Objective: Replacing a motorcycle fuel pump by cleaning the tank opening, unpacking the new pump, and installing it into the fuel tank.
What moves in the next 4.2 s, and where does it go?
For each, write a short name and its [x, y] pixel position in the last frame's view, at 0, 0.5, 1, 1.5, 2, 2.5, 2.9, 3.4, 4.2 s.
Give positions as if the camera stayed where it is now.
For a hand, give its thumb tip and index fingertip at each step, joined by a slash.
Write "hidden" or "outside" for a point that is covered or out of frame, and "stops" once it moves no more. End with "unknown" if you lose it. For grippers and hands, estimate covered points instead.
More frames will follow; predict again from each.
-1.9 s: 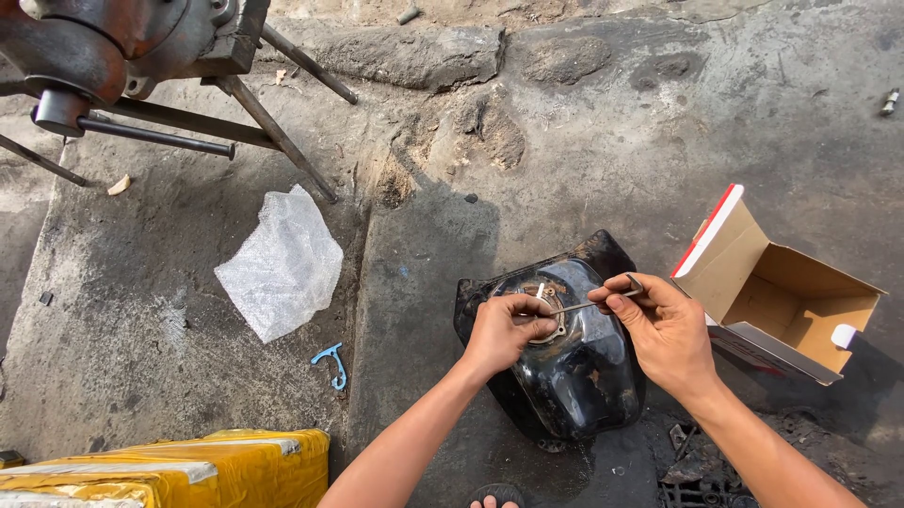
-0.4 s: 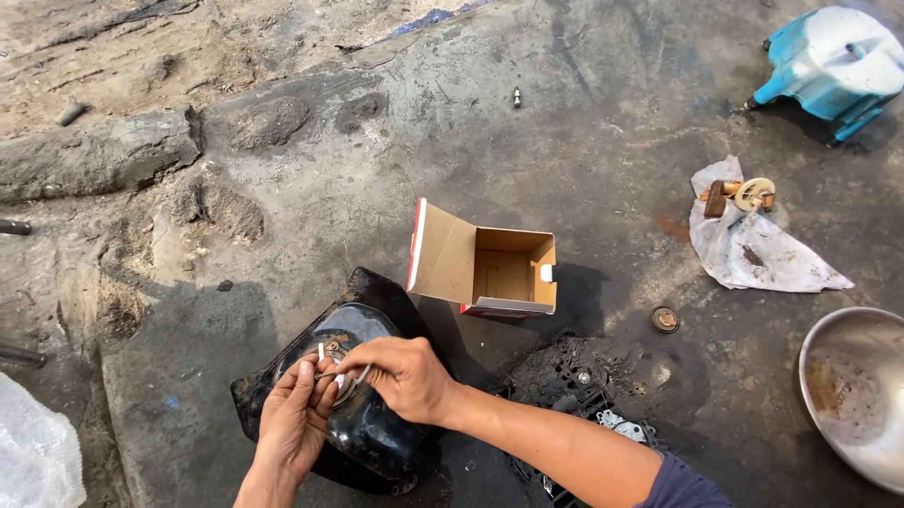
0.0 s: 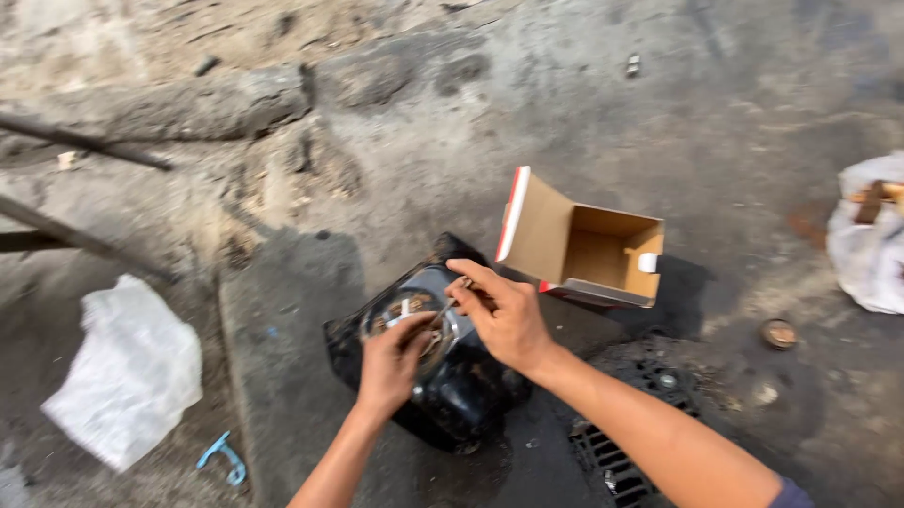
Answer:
L-shaped metal hex key: [448, 306] hidden hidden hidden hidden hidden [437, 324] [436, 325] [448, 340]
left hand: [432, 335]/[436, 313] [440, 344]/[433, 344] [440, 345]/[429, 350] [439, 344]/[435, 331] [438, 347]/[432, 341] [434, 348]/[432, 334] [427, 354]/[406, 320] [404, 370]/[382, 318] [405, 371]/[386, 323]
right hand: [455, 292]/[450, 263] [427, 335]/[409, 324] [418, 343]/[404, 337] [439, 337]/[429, 329] [424, 305]/[405, 296] [422, 349]/[414, 338] [440, 310]/[423, 298] [426, 303]/[409, 290] [444, 329]/[430, 309]

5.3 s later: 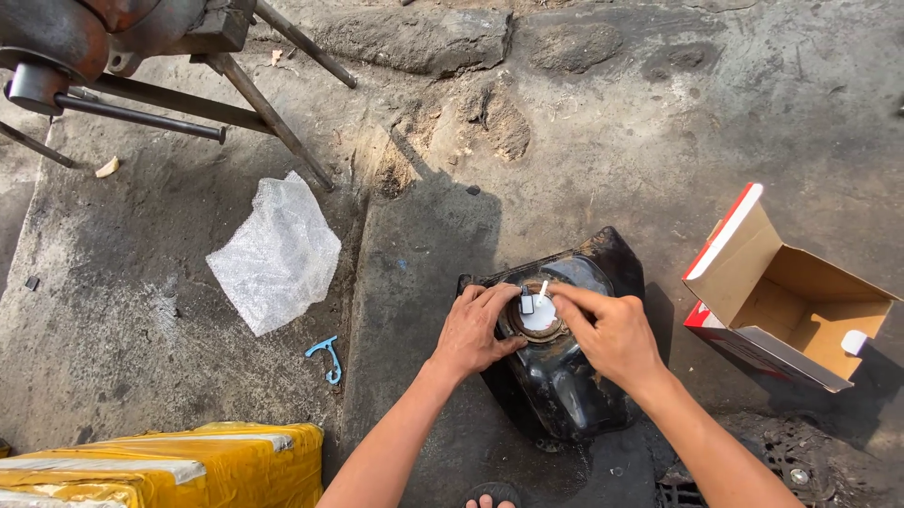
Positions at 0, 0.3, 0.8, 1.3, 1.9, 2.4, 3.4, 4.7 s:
L-shaped metal hex key: [588, 323] [589, 321] [581, 332] [575, 325] [579, 314] [582, 328] [581, 331] [621, 339]
left hand: [522, 346]/[518, 291] [523, 345]/[517, 290] [524, 345]/[519, 286] [526, 348]/[517, 282] [526, 347]/[519, 284] [523, 347]/[518, 284] [527, 346]/[524, 288] [537, 345]/[509, 266]
right hand: [564, 307]/[550, 294] [596, 302]/[567, 282] [577, 350]/[562, 323] [559, 321]/[563, 320] [577, 315]/[566, 303] [570, 331]/[606, 333] [581, 333]/[577, 331] [580, 336]/[583, 339]

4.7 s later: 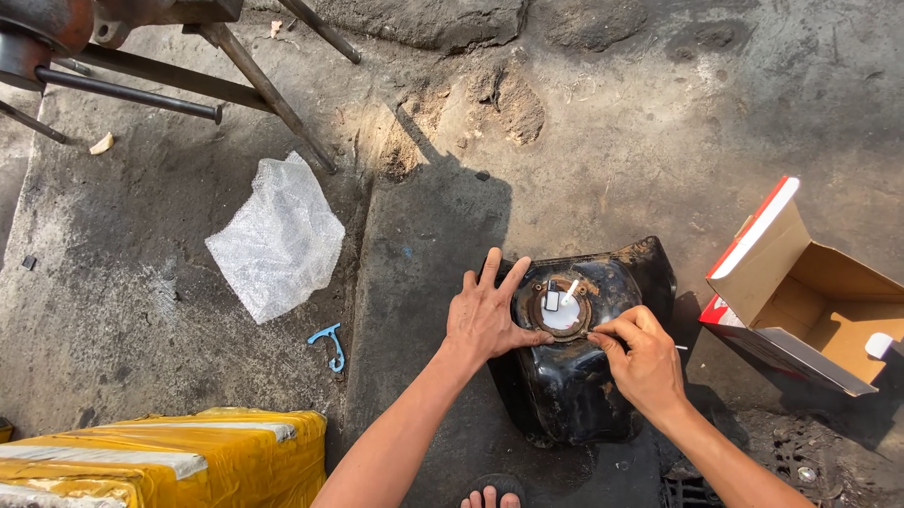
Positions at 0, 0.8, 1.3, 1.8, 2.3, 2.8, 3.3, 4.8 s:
L-shaped metal hex key: [636, 340] [587, 323] [545, 332] [550, 337] [591, 292] [584, 293] [579, 298] [585, 284]
right hand: [593, 335]/[596, 338] [546, 330]/[545, 330] [545, 332]/[543, 337] [542, 340]/[540, 339] [586, 295]/[586, 290] [584, 293]/[583, 288] [584, 284]/[577, 292] [590, 290]/[590, 291]

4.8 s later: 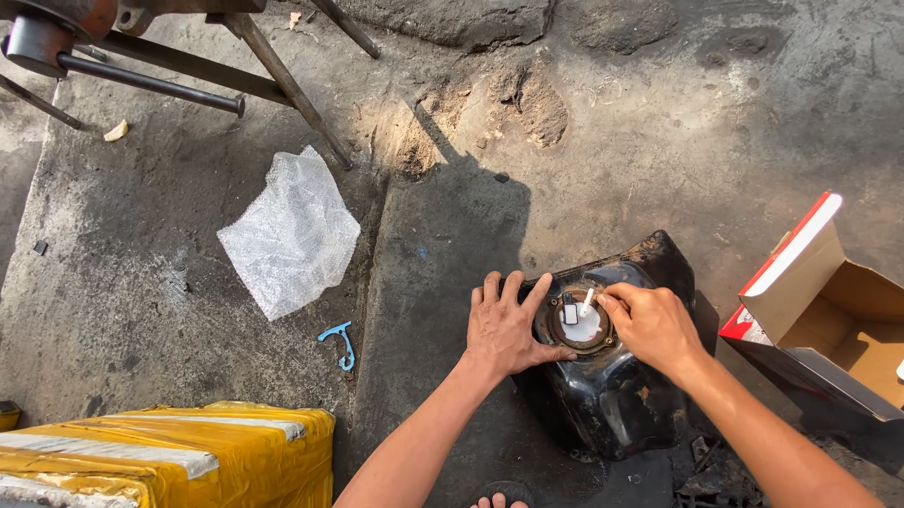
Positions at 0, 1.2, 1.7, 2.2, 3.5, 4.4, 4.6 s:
L-shaped metal hex key: [602, 294] hidden [606, 293] [600, 276] [568, 297] [568, 307] [564, 309]
left hand: [569, 358]/[545, 278] [566, 358]/[542, 278] [570, 356]/[544, 277] [564, 358]/[547, 280] [568, 356]/[545, 297] stops
right hand: [607, 300]/[606, 300] [607, 293]/[604, 295] [621, 291]/[620, 293] [610, 280]/[596, 279] [580, 307]/[567, 291] [574, 318]/[586, 325] [569, 320]/[581, 330]

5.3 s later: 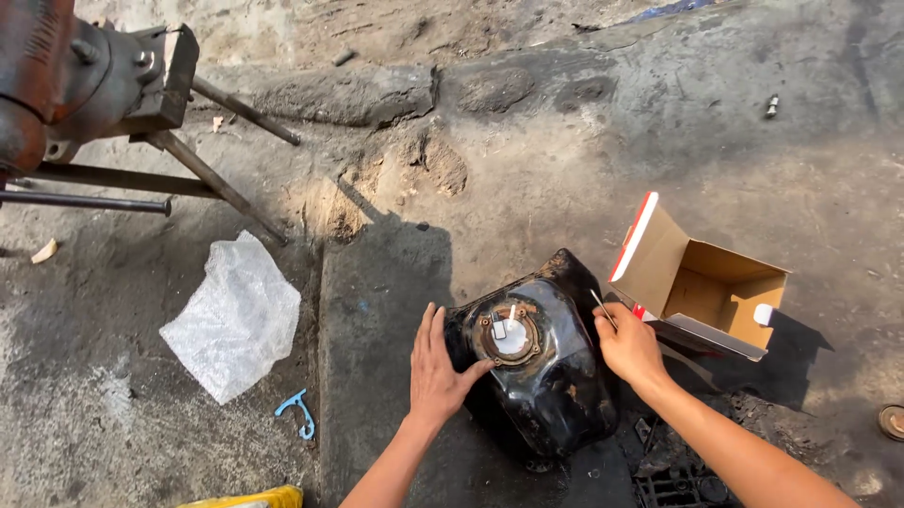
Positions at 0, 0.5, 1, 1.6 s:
black motorcycle fuel tank: [535, 358] [529, 358] [516, 334] [484, 317]
L-shaped metal hex key: [603, 309] [630, 283] stops
open red and white cardboard box: [703, 288] [749, 257] stops
left hand: [491, 365]/[441, 311] [453, 375]/[443, 366] [405, 329]/[419, 356] [406, 335]/[399, 295]
right hand: [598, 322]/[594, 318] [637, 295]/[640, 267] [613, 283]/[615, 305] [570, 320]/[554, 293]

